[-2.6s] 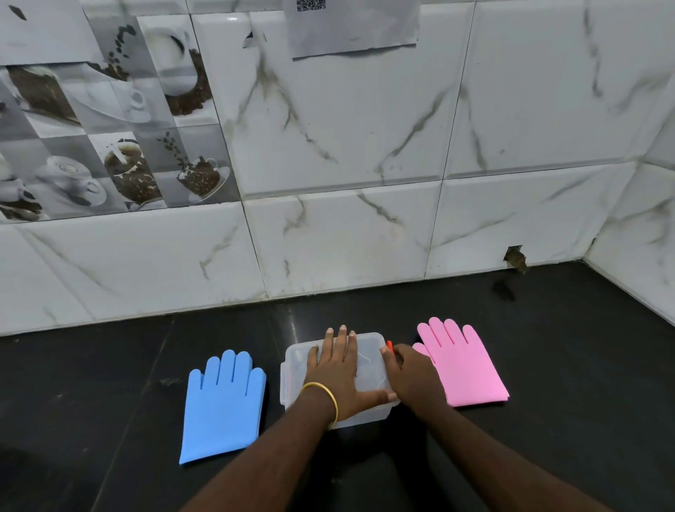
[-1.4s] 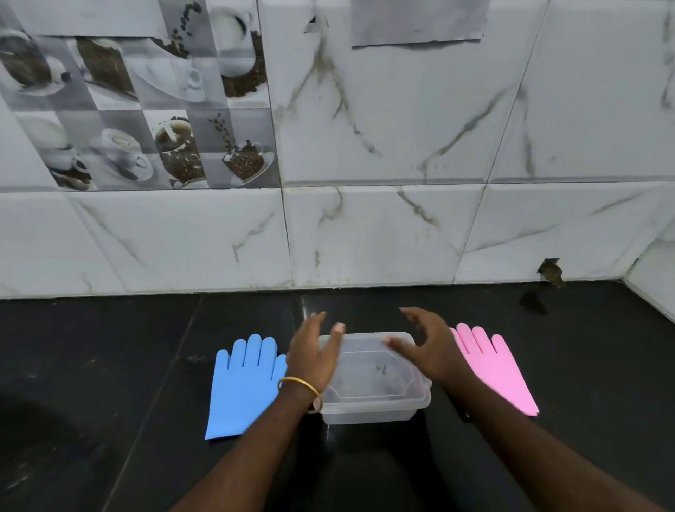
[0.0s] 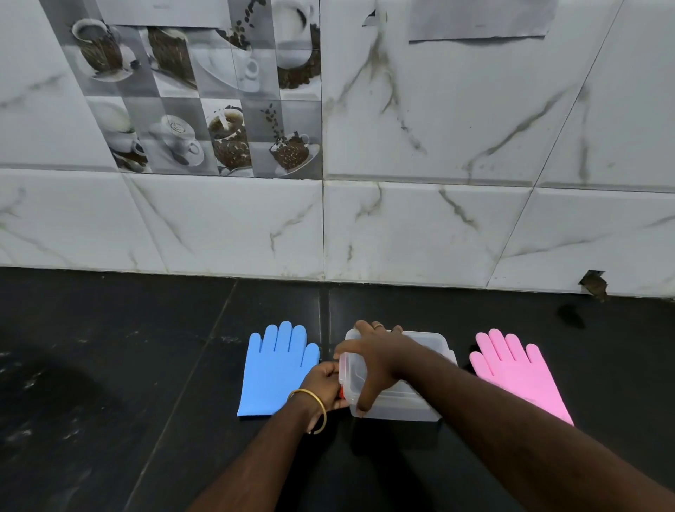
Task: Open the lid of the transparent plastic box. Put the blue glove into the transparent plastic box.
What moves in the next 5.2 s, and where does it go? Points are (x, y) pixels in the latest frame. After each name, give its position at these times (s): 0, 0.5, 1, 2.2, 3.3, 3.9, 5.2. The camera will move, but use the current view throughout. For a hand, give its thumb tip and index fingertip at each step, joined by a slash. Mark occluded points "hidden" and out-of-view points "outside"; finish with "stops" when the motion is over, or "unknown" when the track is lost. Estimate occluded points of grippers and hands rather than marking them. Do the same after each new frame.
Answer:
transparent plastic lid: (397, 368) (404, 365) (433, 295) (399, 299) (389, 324) stops
blue rubber glove: (275, 371) (275, 371) (275, 371) (275, 371) (275, 371) (280, 372) (369, 271)
left hand: (348, 373)/(352, 369) (346, 373)/(348, 372) (353, 312)/(357, 335) (350, 287)/(356, 297) (306, 325)/(298, 337) (268, 380)/(246, 381) (371, 310)/(415, 314)
right hand: (356, 411)/(337, 355) (374, 394)/(351, 332) (402, 302)/(400, 224) (444, 298)/(435, 289) (409, 302)/(411, 298) (308, 322)/(320, 314) (384, 268)/(376, 265)

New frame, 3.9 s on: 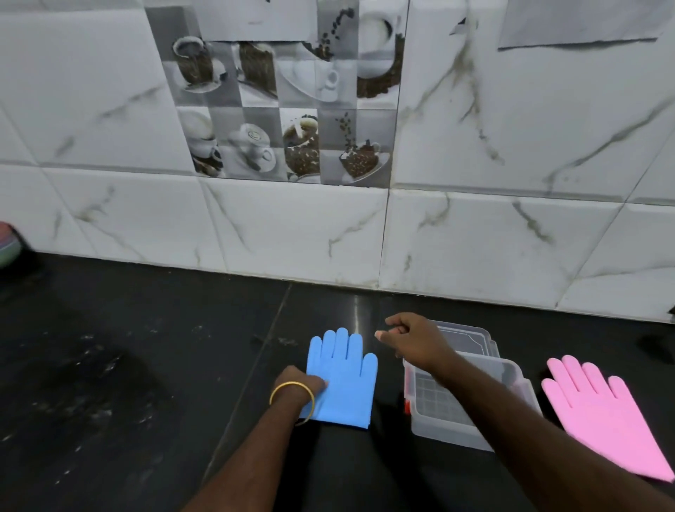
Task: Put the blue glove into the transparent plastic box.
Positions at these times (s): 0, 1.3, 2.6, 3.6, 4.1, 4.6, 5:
blue rubber glove: (341, 380) (451, 284) (480, 383) (467, 393) (469, 400) (466, 402) (464, 404)
left hand: (328, 386)/(305, 385) (443, 325)/(491, 333) (446, 346)/(472, 358) (461, 373)/(471, 390) (449, 409)/(456, 385) (449, 419)/(458, 379) (445, 420)/(456, 377)
right hand: (377, 332)/(386, 324) (467, 282)/(454, 279) (501, 389)/(504, 362) (491, 403)/(478, 390) (493, 403)/(474, 384) (489, 408)/(466, 381) (480, 405)/(461, 380)

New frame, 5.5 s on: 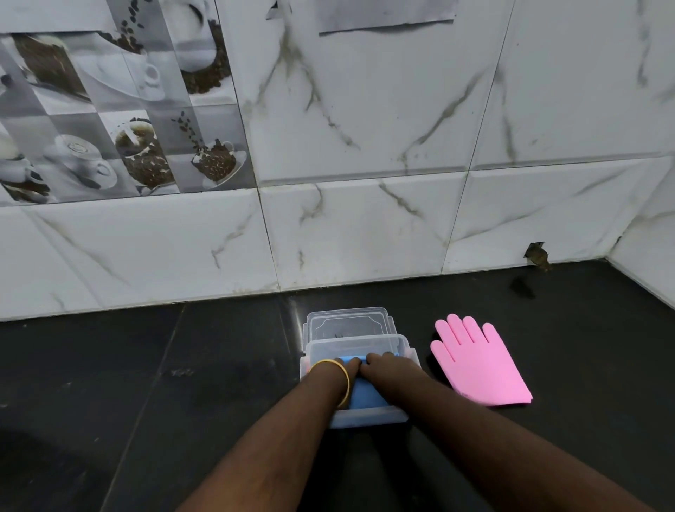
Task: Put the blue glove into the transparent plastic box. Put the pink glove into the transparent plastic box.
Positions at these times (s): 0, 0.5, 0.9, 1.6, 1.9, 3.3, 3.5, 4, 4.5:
pink rubber glove: (480, 363) (480, 363) (480, 363) (480, 361) (485, 361) (457, 323) (435, 321) (365, 276) (348, 319)
left hand: (345, 406)/(356, 360) (368, 379)/(361, 368) (450, 338)/(436, 333) (472, 372)/(428, 362) (474, 370)/(468, 375) (456, 318)/(437, 312) (438, 315)/(415, 305) (363, 309)/(408, 306) (279, 295)/(322, 285)
right hand: (376, 380)/(360, 363) (388, 380)/(365, 362) (458, 330)/(442, 320) (496, 379)/(515, 368) (507, 384)/(512, 377) (491, 324)/(483, 322) (452, 319)/(434, 326) (386, 268)/(374, 268) (374, 311)/(373, 307)

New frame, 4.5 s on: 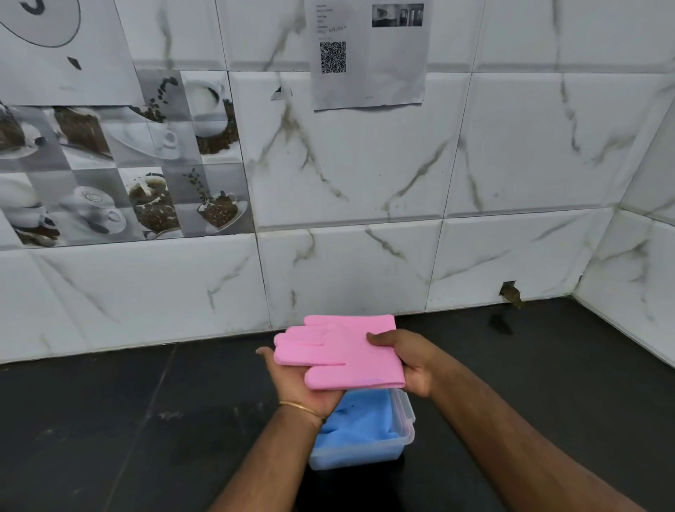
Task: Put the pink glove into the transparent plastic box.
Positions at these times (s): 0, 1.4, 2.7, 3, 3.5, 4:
pink rubber glove: (341, 353) (347, 405) (355, 414) (352, 416) (354, 417) (351, 410)
left hand: (277, 330)/(316, 321) (320, 377)/(348, 386) (344, 440)/(348, 390) (346, 446)/(348, 395) (341, 426)/(349, 407) (342, 435)/(342, 426)
right hand: (364, 345)/(363, 342) (376, 411)/(375, 396) (376, 397)/(370, 392) (372, 397)/(366, 391) (375, 415)/(358, 404) (350, 431)/(356, 428)

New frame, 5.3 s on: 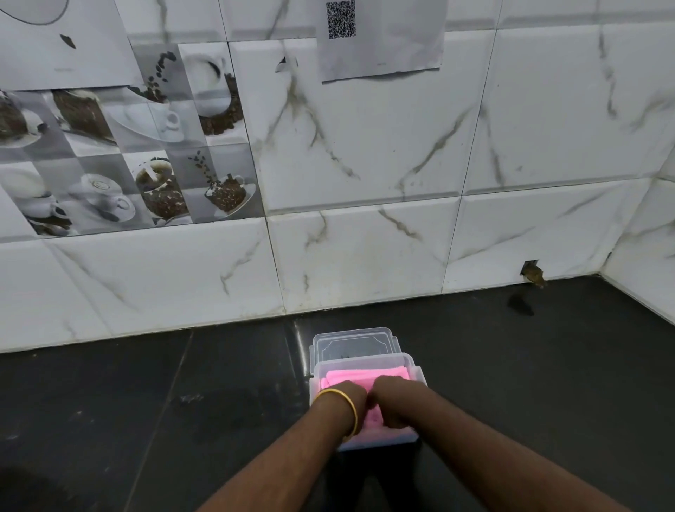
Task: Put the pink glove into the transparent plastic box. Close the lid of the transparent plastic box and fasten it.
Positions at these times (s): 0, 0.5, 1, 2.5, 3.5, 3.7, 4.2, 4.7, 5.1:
transparent plastic lid: (355, 345) (355, 345) (355, 345) (362, 314) (370, 391) (371, 394) (368, 388) (362, 385) (356, 381)
right hand: (388, 419)/(371, 402) (391, 403)/(386, 389) (390, 386)/(374, 376) (406, 289)/(407, 308) (417, 386)/(428, 374) (417, 389)/(429, 377) (394, 369)/(406, 350) (364, 373)/(375, 338) (359, 367)/(371, 334)

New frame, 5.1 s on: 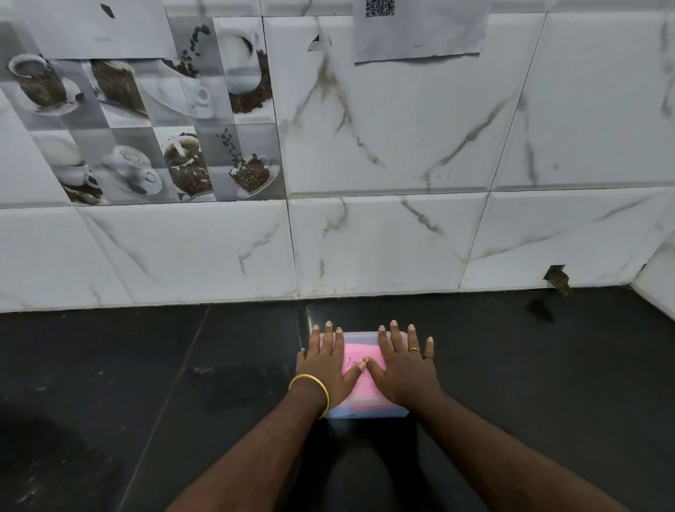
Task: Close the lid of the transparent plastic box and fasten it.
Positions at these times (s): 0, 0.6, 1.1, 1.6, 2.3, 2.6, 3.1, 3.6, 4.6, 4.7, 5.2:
transparent plastic box with red latches: (365, 380) (365, 380) (365, 380) (365, 380) (365, 380) (365, 380) (365, 380) (365, 380) (366, 377) (365, 375) (359, 341)
transparent plastic lid: (365, 369) (367, 368) (367, 368) (366, 368) (369, 370) (367, 367) (370, 367) (370, 366) (366, 367) (365, 365) (359, 333)
left hand: (360, 362)/(338, 329) (334, 359)/(316, 372) (320, 349)/(303, 364) (316, 356)/(306, 366) (341, 357)/(337, 328) (376, 401)/(367, 330) (377, 401)/(365, 331) (378, 396)/(367, 345) (342, 402)/(321, 373) (340, 399)/(320, 373) (339, 361)/(320, 338)
right hand: (368, 356)/(384, 325) (351, 361)/(354, 331) (351, 360)/(354, 330) (351, 360)/(354, 330) (359, 362)/(362, 338) (409, 348)/(426, 359) (406, 360)/(413, 379) (404, 361)/(414, 383) (382, 398)/(412, 360) (381, 396)/(410, 360) (372, 357)/(402, 328)

